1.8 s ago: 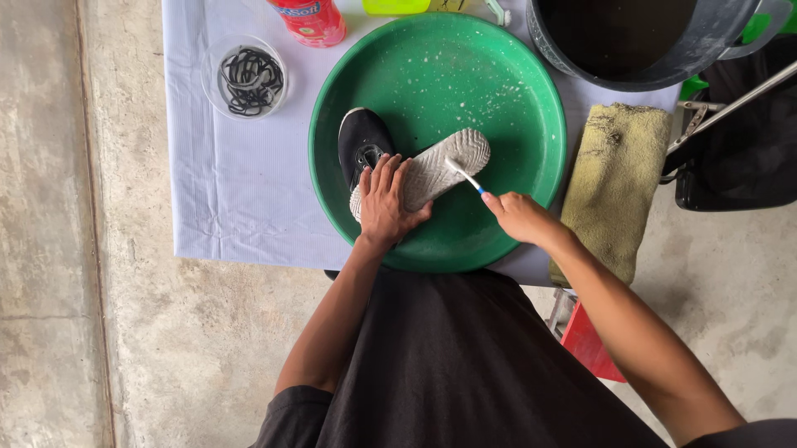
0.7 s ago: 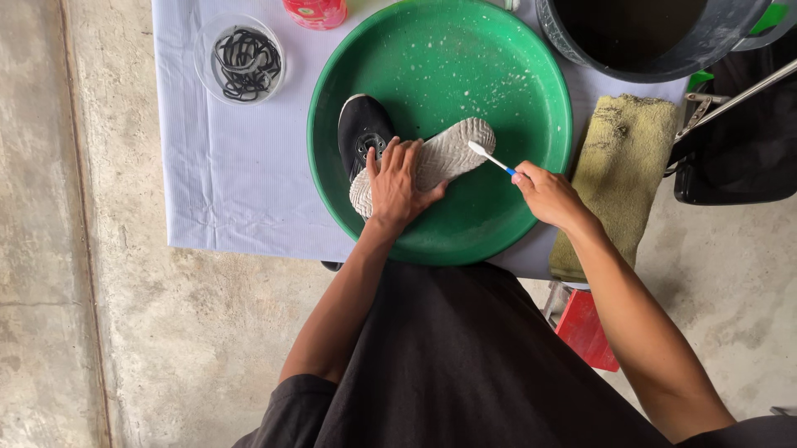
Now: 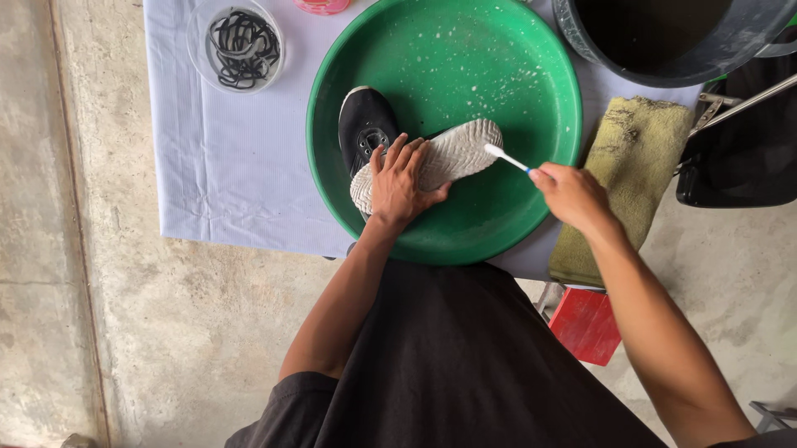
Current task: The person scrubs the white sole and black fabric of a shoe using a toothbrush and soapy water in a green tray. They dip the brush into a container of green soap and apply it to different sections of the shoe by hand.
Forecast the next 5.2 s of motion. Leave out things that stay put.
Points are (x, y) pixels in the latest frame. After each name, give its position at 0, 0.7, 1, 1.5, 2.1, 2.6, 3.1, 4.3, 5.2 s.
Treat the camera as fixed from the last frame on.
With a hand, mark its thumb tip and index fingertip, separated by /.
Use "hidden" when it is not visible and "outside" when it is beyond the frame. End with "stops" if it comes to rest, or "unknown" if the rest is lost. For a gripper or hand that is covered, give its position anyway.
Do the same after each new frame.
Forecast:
white and blue toothbrush: (523, 168) (510, 167) (514, 159) (492, 154) (490, 152) (513, 191) (502, 156) (528, 151) (519, 161)
black shoe with white sole: (427, 164) (426, 167) (426, 166) (426, 165) (427, 166) (425, 162) (424, 164) (428, 156) (463, 140)
left hand: (447, 187)/(426, 141) (446, 188)/(425, 144) (447, 188)/(425, 143) (446, 188)/(424, 142) (447, 189)/(425, 143) (444, 183)/(422, 141) (446, 187)/(423, 142) (439, 186)/(423, 130) (451, 179)/(438, 129)
right hand: (532, 171)/(540, 182) (522, 171)/(530, 181) (524, 162)/(533, 178) (498, 156)/(508, 172) (495, 159)/(503, 172) (521, 199)/(529, 211) (503, 160)/(511, 172) (533, 162)/(538, 176) (535, 177)/(543, 193)

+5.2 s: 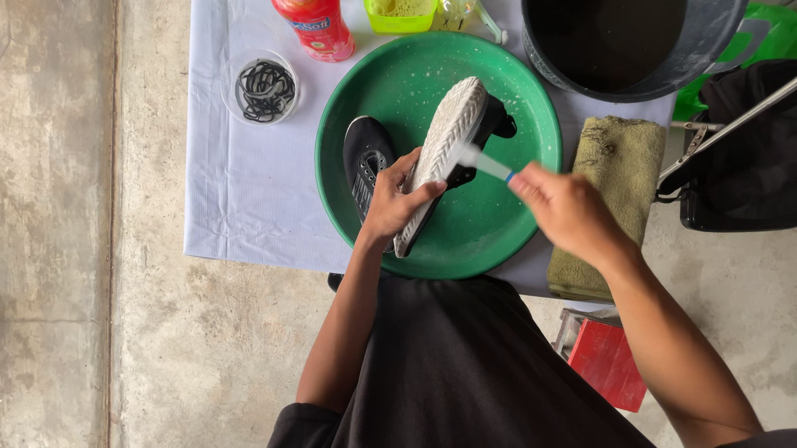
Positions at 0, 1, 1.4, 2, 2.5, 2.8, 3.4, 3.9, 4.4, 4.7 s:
white and blue toothbrush: (501, 172) (473, 144) (459, 141) (438, 22) (446, 15) (442, 36) (504, 191) (523, 177) (519, 199) (529, 181)
black shoe with white sole: (451, 156) (425, 139) (423, 163) (414, 164) (417, 173) (421, 174) (437, 192) (448, 208) (444, 214) (446, 216)
left hand: (441, 188)/(430, 149) (454, 182)/(390, 143) (433, 197)/(379, 139) (390, 161)/(388, 165) (373, 180)/(399, 176) (389, 191)/(403, 175) (439, 193)/(444, 188) (460, 209)/(465, 203) (458, 220)/(463, 216) (457, 225)/(461, 221)
right hand: (515, 184)/(525, 200) (436, 183)/(457, 147) (452, 172)/(442, 142) (454, 38)/(455, 29) (456, 27)/(458, 29) (461, 61)/(462, 70) (498, 196)/(524, 192) (512, 180)/(539, 170) (513, 200)/(532, 189) (519, 190)/(536, 183)

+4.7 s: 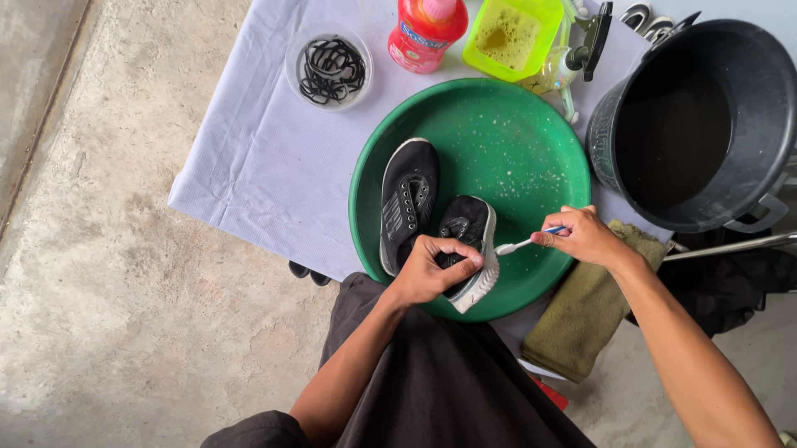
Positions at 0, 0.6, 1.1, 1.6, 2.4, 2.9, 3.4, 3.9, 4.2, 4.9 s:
white and blue toothbrush: (538, 238) (509, 252) (499, 248) (507, 241) (490, 239) (496, 248) (494, 252) (491, 251) (493, 245) (442, 240)
black shoe with white sole: (468, 251) (472, 233) (458, 234) (458, 235) (456, 230) (456, 235) (452, 235) (451, 235) (450, 231) (427, 203)
left hand: (478, 263)/(481, 260) (462, 230)/(467, 221) (428, 218)/(434, 208) (419, 211)/(423, 209) (415, 209)/(418, 209) (418, 212)/(420, 214) (415, 211)/(417, 213) (414, 210)/(416, 211) (411, 207)/(414, 209) (366, 208)/(371, 207)
right hand: (529, 244)/(541, 241) (514, 255)/(525, 250) (500, 253)/(514, 246) (501, 239)/(510, 238) (492, 243)/(499, 243) (494, 244)/(508, 252) (491, 244)/(510, 255) (490, 243)/(505, 258) (495, 241)/(512, 259) (447, 245)/(458, 245)

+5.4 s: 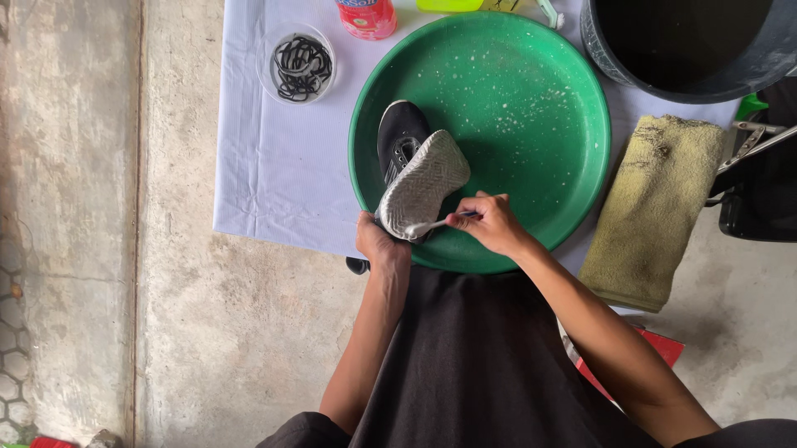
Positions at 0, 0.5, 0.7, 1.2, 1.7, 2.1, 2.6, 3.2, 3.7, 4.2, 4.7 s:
white and blue toothbrush: (448, 220) (460, 218) (497, 197) outside (442, 10) (501, 90) (526, 158) (527, 180) (532, 204) (522, 189) (516, 180)
black shoe with white sole: (422, 187) (421, 186) (422, 183) (426, 176) (412, 166) (445, 174) (488, 158) (485, 156) (472, 153) (462, 153) (458, 150)
left hand: (364, 212)/(373, 208) (370, 211)/(375, 208) (366, 211)/(378, 200) (367, 199)/(373, 197) (375, 176)/(371, 178) (428, 164)/(414, 159) (460, 146)/(455, 150) (476, 153)/(481, 139) (463, 151)/(466, 136) (452, 152)/(457, 137) (441, 149)/(446, 133)
right hand: (451, 221)/(463, 220) (461, 220)/(476, 220) (499, 195)/(502, 216) (496, 25)/(492, 16) (457, 16)/(450, 7) (508, 104)/(494, 117) (517, 188)/(510, 180) (532, 198)/(539, 218) (535, 220)/(537, 232) (525, 204)/(528, 214) (521, 195)/(529, 212)

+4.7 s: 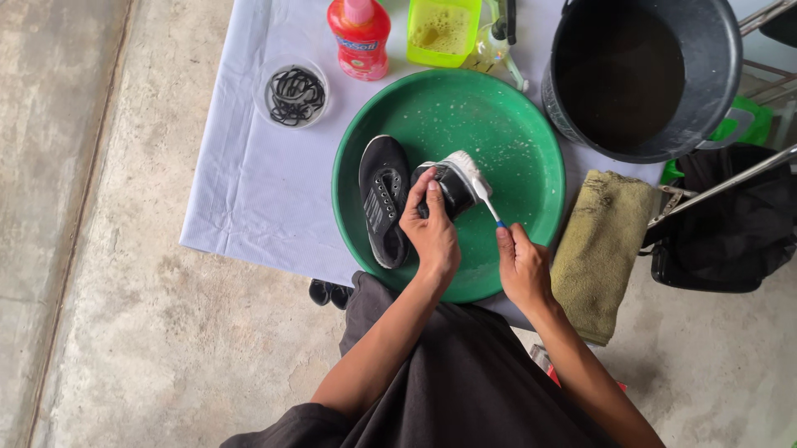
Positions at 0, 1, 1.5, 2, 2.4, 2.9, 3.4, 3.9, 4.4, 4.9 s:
white and blue toothbrush: (496, 218) (502, 228) (504, 229) (489, 216) (498, 207) (502, 221) (500, 232) (503, 240) (510, 249) (510, 250)
right hand: (501, 231)/(507, 249) (506, 240)/(512, 258) (506, 241)/(511, 262) (494, 230)/(500, 248) (501, 219)/(506, 236) (504, 231)/(508, 250) (502, 243)/(507, 261) (506, 252)/(508, 267) (513, 261)/(513, 279) (512, 262)/(513, 281)

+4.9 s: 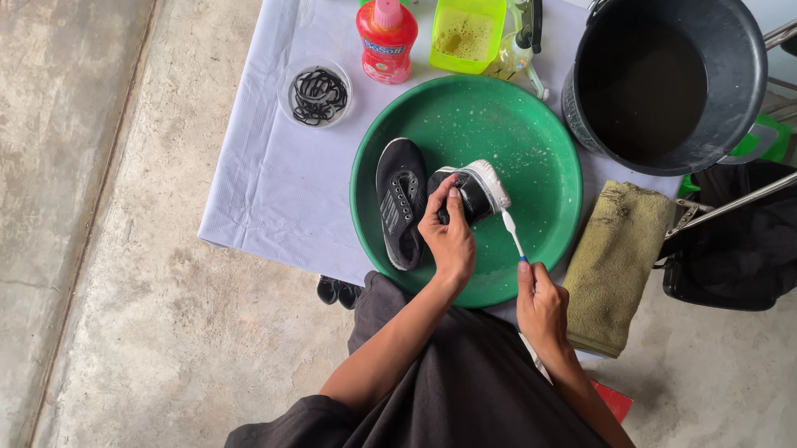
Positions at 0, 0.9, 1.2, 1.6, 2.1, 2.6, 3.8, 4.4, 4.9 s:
white and blue toothbrush: (521, 251) (504, 228) (506, 227) (519, 246) (517, 256) (517, 252) (528, 251) (521, 261) (519, 267)
right hand: (522, 263)/(523, 283) (507, 241)/(512, 260) (507, 242)/(511, 260) (519, 258)/(519, 278) (517, 267)/(519, 287) (518, 262)/(520, 280) (530, 263)/(533, 285) (524, 273)/(528, 295) (523, 279)/(527, 300)

